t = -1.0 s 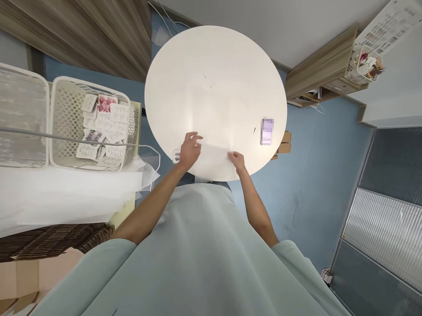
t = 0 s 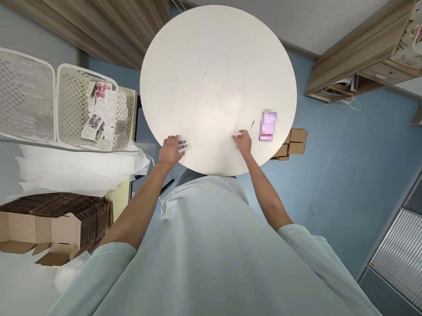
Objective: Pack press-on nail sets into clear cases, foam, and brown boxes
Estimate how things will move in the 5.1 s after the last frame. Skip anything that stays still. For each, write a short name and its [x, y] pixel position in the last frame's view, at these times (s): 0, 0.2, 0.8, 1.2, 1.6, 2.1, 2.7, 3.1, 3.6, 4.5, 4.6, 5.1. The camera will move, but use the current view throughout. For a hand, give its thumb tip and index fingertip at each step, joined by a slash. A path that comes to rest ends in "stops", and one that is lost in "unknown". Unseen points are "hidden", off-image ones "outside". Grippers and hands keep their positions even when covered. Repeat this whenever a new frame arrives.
white foam wrapping sheet: [214, 136] [216, 135] [228, 132] [229, 131] [224, 122] [219, 120] [219, 121] [221, 122] [221, 125] [219, 129] [219, 129] [219, 124]
clear case of dark press-on nails: [183, 144] [201, 140] [223, 145] [224, 145] [222, 145] [221, 146] [221, 146] hidden hidden hidden hidden hidden
left hand: [185, 152]/[182, 138] [201, 148]/[201, 134] [222, 153]/[223, 140] [226, 152]/[224, 141] [217, 139]/[215, 140] [214, 144]/[213, 146] [212, 144]/[213, 147] [223, 148]/[221, 140] [224, 160]/[226, 144] [220, 147]/[220, 140] [221, 147]/[219, 142] [219, 139]/[214, 141]
right hand: [233, 136]/[238, 132] [232, 141]/[235, 138] [242, 147]/[244, 147] [241, 147]/[242, 150] [220, 150]/[218, 152] [216, 152]/[216, 152] [224, 144]/[225, 144] [224, 144]/[225, 143] [227, 143]/[229, 140] [229, 144]/[223, 141] [228, 144]/[224, 140] [225, 140]/[224, 134]

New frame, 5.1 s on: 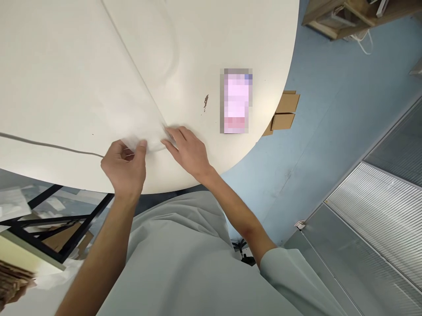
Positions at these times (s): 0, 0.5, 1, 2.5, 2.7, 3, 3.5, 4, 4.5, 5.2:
white foam wrapping sheet: [135, 110] [132, 107] [139, 116] [161, 134] [161, 135] [156, 121] [154, 116] [156, 121] [164, 142] [155, 127]
left hand: [145, 143]/[138, 144] [148, 145]/[145, 129] [165, 156]/[141, 127] [169, 169]/[167, 149] [165, 171]/[166, 153] [155, 148]/[156, 147] [150, 129]/[149, 129] [156, 142]/[161, 123] [169, 167]/[171, 150] [161, 137]/[140, 118]
right hand: [161, 142]/[159, 127] [159, 147]/[139, 129] [154, 152]/[147, 127] [177, 161]/[171, 144] [178, 165]/[174, 149] [172, 144]/[174, 128] [164, 131]/[165, 106] [170, 148]/[161, 126] [174, 166]/[172, 149] [156, 134]/[149, 117]

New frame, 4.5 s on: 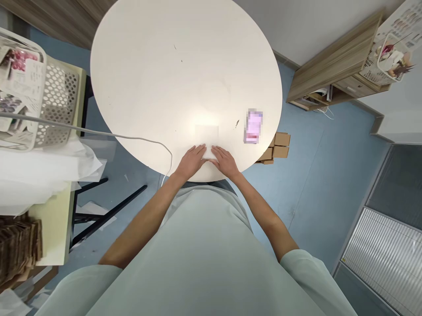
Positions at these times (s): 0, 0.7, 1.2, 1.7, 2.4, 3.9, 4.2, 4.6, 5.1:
white foam wrapping sheet: [207, 143] [204, 134] [202, 141] [208, 141] [220, 139] [151, 134] stops
left hand: [207, 158]/[209, 149] [207, 139]/[199, 128] [197, 148]/[199, 142] [204, 146]/[204, 141] [222, 154]/[222, 146] [12, 165]/[19, 144] outside outside outside
right hand: [209, 159]/[209, 149] [207, 136]/[205, 127] [202, 154]/[206, 141] [206, 148]/[209, 142] [229, 146]/[228, 140] [45, 154]/[48, 148] outside outside outside

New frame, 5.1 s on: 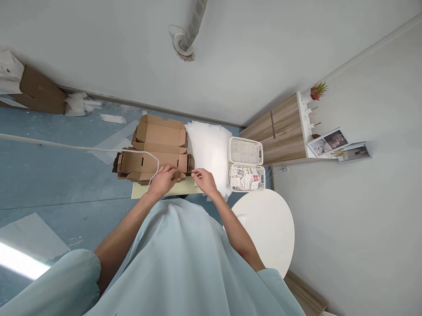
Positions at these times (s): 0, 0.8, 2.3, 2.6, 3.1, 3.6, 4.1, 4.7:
brown cardboard mailer box: [153, 164] [153, 163] [276, 254] [256, 254] [246, 251] [243, 246] stops
left hand: [178, 177]/[180, 172] [176, 174]/[179, 175] [264, 265]/[266, 270] [237, 261]/[240, 265] [228, 239]/[229, 240] [226, 241]/[227, 238] [228, 239]/[228, 237] [235, 232]/[236, 226]
right hand: [193, 174]/[189, 173] [183, 186]/[180, 183] [275, 270]/[269, 268] [252, 274]/[247, 274] [249, 270]/[250, 267] [245, 255]/[249, 252] [225, 260]/[244, 254] [230, 259]/[243, 254]

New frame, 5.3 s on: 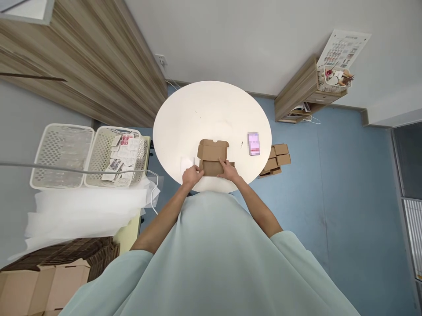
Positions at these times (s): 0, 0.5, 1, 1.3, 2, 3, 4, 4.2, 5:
white foam wrapping sheet: [187, 164] [187, 164] [187, 164] [187, 164] [187, 164] [187, 165] [190, 167] [192, 169] [212, 168]
left hand: [203, 171]/[200, 171] [198, 171]/[198, 167] [198, 171]/[201, 169] [198, 171]/[201, 168] [202, 171]/[205, 169] [193, 168]/[188, 166] [187, 167]/[183, 169] [190, 170]/[186, 171] [207, 171]/[208, 170]
right hand: [217, 176]/[219, 158] [214, 178]/[215, 157] [228, 167]/[232, 159] [233, 169]/[232, 169] [223, 168]/[225, 170] [226, 169]/[227, 172] [228, 172]/[228, 175] [213, 170]/[214, 170] [220, 173]/[217, 170]

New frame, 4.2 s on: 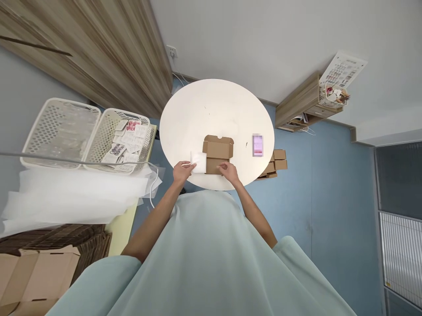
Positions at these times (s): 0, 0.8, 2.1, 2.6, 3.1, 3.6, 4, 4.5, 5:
white foam wrapping sheet: [198, 162] [217, 165] [215, 164] [215, 164] [215, 164] hidden hidden hidden hidden
brown cardboard mailer box: [218, 156] [217, 156] [221, 156] [217, 155] [217, 156] [216, 163] [217, 166] [216, 168] [215, 170]
left hand: [195, 163]/[190, 164] [211, 167]/[211, 166] [214, 153]/[207, 146] [210, 153]/[204, 146] [208, 152]/[205, 142] [207, 167]/[208, 158] [204, 172]/[206, 160] [204, 173]/[206, 169] [201, 181]/[205, 175]
right hand: [218, 167]/[219, 167] [223, 170]/[220, 166] [233, 157]/[237, 153] [228, 152]/[234, 148] unknown

